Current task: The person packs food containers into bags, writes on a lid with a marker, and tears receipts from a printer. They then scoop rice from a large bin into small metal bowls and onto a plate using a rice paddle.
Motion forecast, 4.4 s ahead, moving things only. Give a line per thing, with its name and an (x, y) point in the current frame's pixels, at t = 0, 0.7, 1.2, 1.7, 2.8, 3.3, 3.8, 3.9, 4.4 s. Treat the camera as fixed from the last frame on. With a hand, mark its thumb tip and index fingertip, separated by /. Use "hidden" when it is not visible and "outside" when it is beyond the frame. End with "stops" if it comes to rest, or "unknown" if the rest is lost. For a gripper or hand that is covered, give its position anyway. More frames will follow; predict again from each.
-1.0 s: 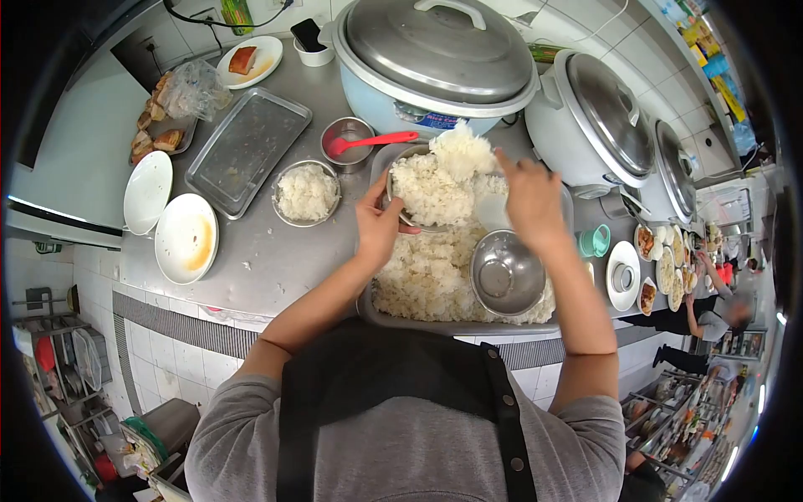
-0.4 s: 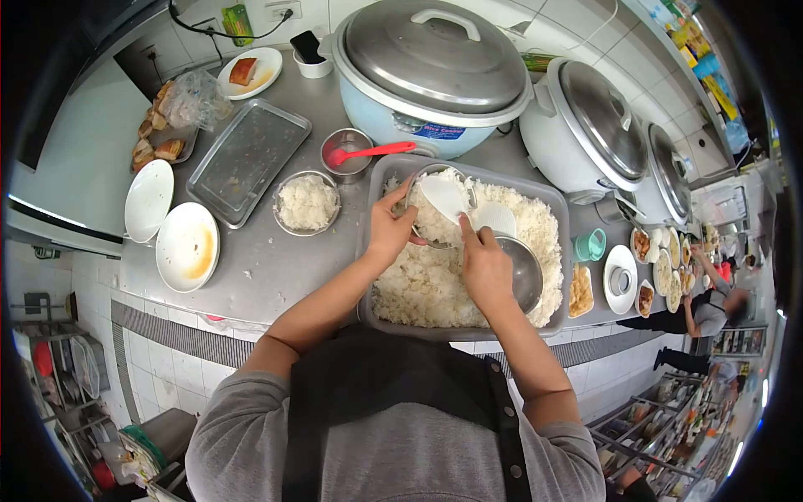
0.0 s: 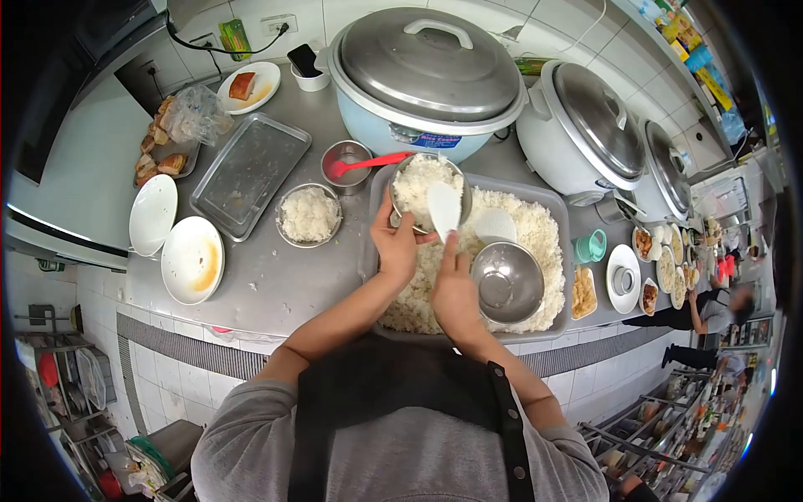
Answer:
small metal bowl heaped with rice: (430, 193) (423, 215) (341, 265) stops
white plastic rice paddle: (444, 213) (455, 194) (452, 221) (538, 222) (486, 292) (460, 308) (449, 302) (447, 290) (494, 283)
small shiny metal bowl: (507, 282) (507, 282) (507, 282) (506, 284) (400, 191) (390, 188) (442, 239) (441, 237) (425, 215)
left hand: (410, 214)/(395, 185) (393, 227)/(388, 194) (310, 282)/(308, 254) (298, 278)/(288, 258) (364, 203)/(369, 202) (355, 206)/(364, 202) (404, 238)/(421, 208) (408, 235)/(423, 208) (392, 214)/(398, 195)
right hand: (454, 272)/(463, 233) (477, 241)/(473, 213) (481, 252)/(473, 225) (534, 269)/(544, 261) (519, 297)/(517, 293) (469, 313)/(462, 310) (479, 304)/(483, 310) (480, 294)/(486, 299) (513, 288)/(519, 293)

